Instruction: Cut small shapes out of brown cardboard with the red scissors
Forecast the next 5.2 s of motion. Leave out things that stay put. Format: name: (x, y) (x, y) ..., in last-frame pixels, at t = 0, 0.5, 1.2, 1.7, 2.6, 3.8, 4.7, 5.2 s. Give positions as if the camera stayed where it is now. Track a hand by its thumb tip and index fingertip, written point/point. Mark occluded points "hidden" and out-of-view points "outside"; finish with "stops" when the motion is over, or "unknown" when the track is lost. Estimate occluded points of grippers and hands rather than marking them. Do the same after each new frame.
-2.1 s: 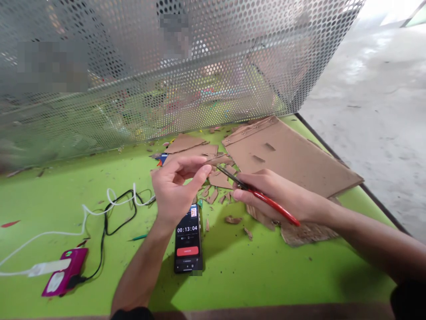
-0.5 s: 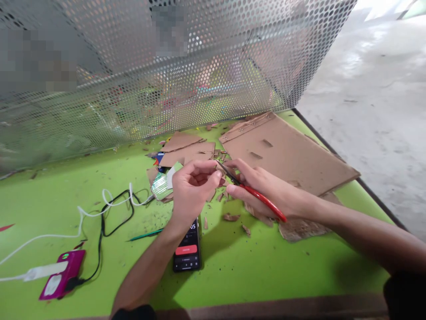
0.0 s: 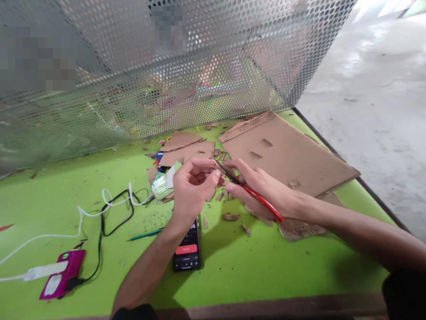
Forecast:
right hand: (222, 186)/(220, 171) (223, 185)/(220, 170) (221, 190)/(221, 152) (221, 189)/(220, 151) (225, 190)/(221, 146) (224, 189)/(226, 142) (223, 194)/(224, 143) (224, 187)/(221, 146)

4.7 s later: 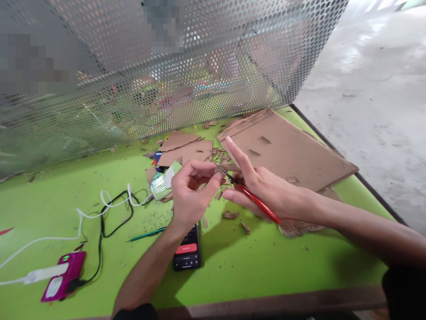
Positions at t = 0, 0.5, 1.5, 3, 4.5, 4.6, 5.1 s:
red and yellow handled scissors: (244, 189) (243, 189) (243, 186) (257, 167) (256, 172) (255, 173) (253, 176)
small narrow cardboard piece: (221, 172) (220, 171) (206, 157) (236, 173) (249, 190) (250, 191) (251, 201)
left hand: (223, 173)/(214, 170) (222, 173)/(213, 169) (201, 163)/(189, 162) (229, 180)/(227, 177) (239, 193)/(236, 194) (241, 196)/(239, 197) (241, 203)/(242, 204)
right hand: (220, 193)/(221, 142) (221, 186)/(218, 144) (224, 187)/(217, 147) (231, 188)/(240, 160) (245, 205)/(244, 181) (247, 203)/(241, 180) (243, 203)/(240, 183)

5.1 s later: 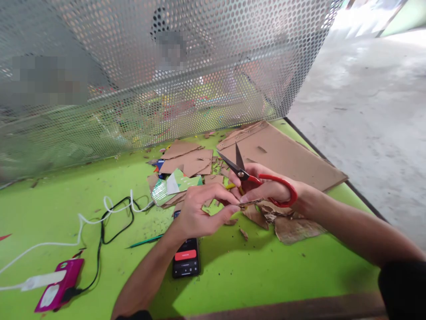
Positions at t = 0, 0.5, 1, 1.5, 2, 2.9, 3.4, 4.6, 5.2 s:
red and yellow handled scissors: (249, 181) (250, 178) (248, 177) (252, 176) (255, 172) (262, 173) stops
small narrow cardboard piece: (248, 204) (246, 196) (244, 195) (244, 194) (262, 222) (230, 188) (229, 185) (217, 182) (224, 193)
small angular cardboard cutout: (230, 222) (230, 222) (230, 222) (230, 222) (230, 222) (230, 222) (230, 222) (230, 221) (233, 193)
left hand: (239, 206)/(239, 207) (236, 199)/(234, 199) (235, 198)/(233, 197) (234, 197)/(231, 193) (241, 219)/(246, 218) (215, 197)/(222, 196) (224, 184)/(219, 176) (216, 184)/(219, 179) (222, 186)/(229, 186)
right hand: (240, 205)/(238, 187) (235, 199)/(239, 178) (234, 192)/(237, 176) (234, 196)/(241, 176) (238, 188)/(245, 172) (236, 183)/(247, 174) (231, 183)/(245, 171) (233, 222)/(232, 214) (239, 196)/(233, 193)

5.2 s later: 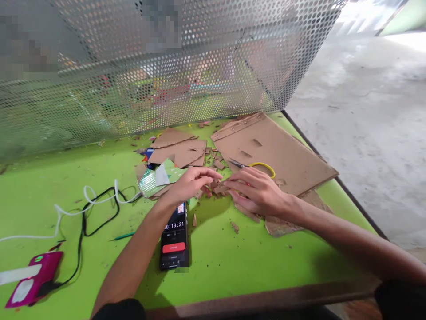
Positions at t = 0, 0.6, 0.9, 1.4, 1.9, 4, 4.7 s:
small narrow cardboard piece: (216, 186) (217, 186) (218, 186) (216, 186) (218, 185) (204, 191) (209, 209)
small angular cardboard cutout: (224, 187) (225, 186) (226, 185) (225, 183) (226, 184) (219, 222) (219, 222)
left hand: (213, 179)/(221, 179) (221, 184)/(227, 180) (219, 185)/(227, 179) (221, 185)/(225, 177) (224, 187)/(226, 178) (202, 196)/(205, 186) (191, 165)/(182, 153)
right hand: (231, 189)/(225, 187) (232, 187)/(227, 185) (232, 187)/(225, 185) (229, 186)/(226, 174) (229, 187)/(228, 180) (222, 215)/(228, 217) (229, 186)/(230, 189)

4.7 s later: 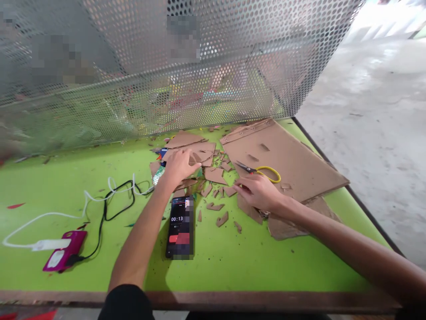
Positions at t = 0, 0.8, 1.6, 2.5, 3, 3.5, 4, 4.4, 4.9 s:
pointed cardboard piece: (215, 175) (214, 173) (221, 163) (225, 159) (230, 151) (226, 159) (225, 156) (217, 147) (214, 146)
left hand: (199, 164)/(192, 153) (193, 160)/(186, 144) (206, 158)/(209, 160) (228, 173)/(222, 167) (214, 164)/(217, 162) (230, 169)/(218, 170) (231, 167)/(216, 169) (218, 157)/(211, 161) (214, 153)/(208, 160)
right hand: (234, 185)/(235, 189) (221, 182)/(225, 182) (234, 162)/(229, 162) (232, 161)/(236, 159) (239, 150)/(247, 151) (234, 159)/(237, 158) (232, 162)/(233, 156) (259, 180)/(259, 176) (259, 178)/(252, 176)

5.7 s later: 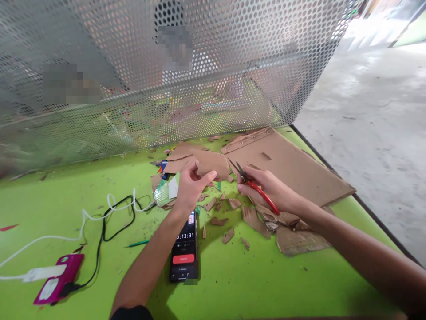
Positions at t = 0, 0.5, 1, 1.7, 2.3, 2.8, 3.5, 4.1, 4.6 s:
red and yellow handled scissors: (253, 186) (252, 193) (249, 197) (248, 196) (248, 195) stops
pointed cardboard piece: (213, 164) (219, 164) (225, 164) (221, 162) (224, 165) stops
left hand: (217, 171)/(210, 170) (221, 173)/(214, 169) (225, 171)/(217, 181) (226, 172)/(220, 173) (229, 173)/(222, 176) (229, 174)/(222, 177) stops
right hand: (237, 186)/(246, 188) (232, 190)/(245, 197) (229, 190)/(243, 198) (230, 188)/(242, 198) (230, 188)/(240, 198) (230, 188)/(242, 199) (226, 186)/(241, 196) (226, 183)/(242, 196) (229, 183)/(239, 197)

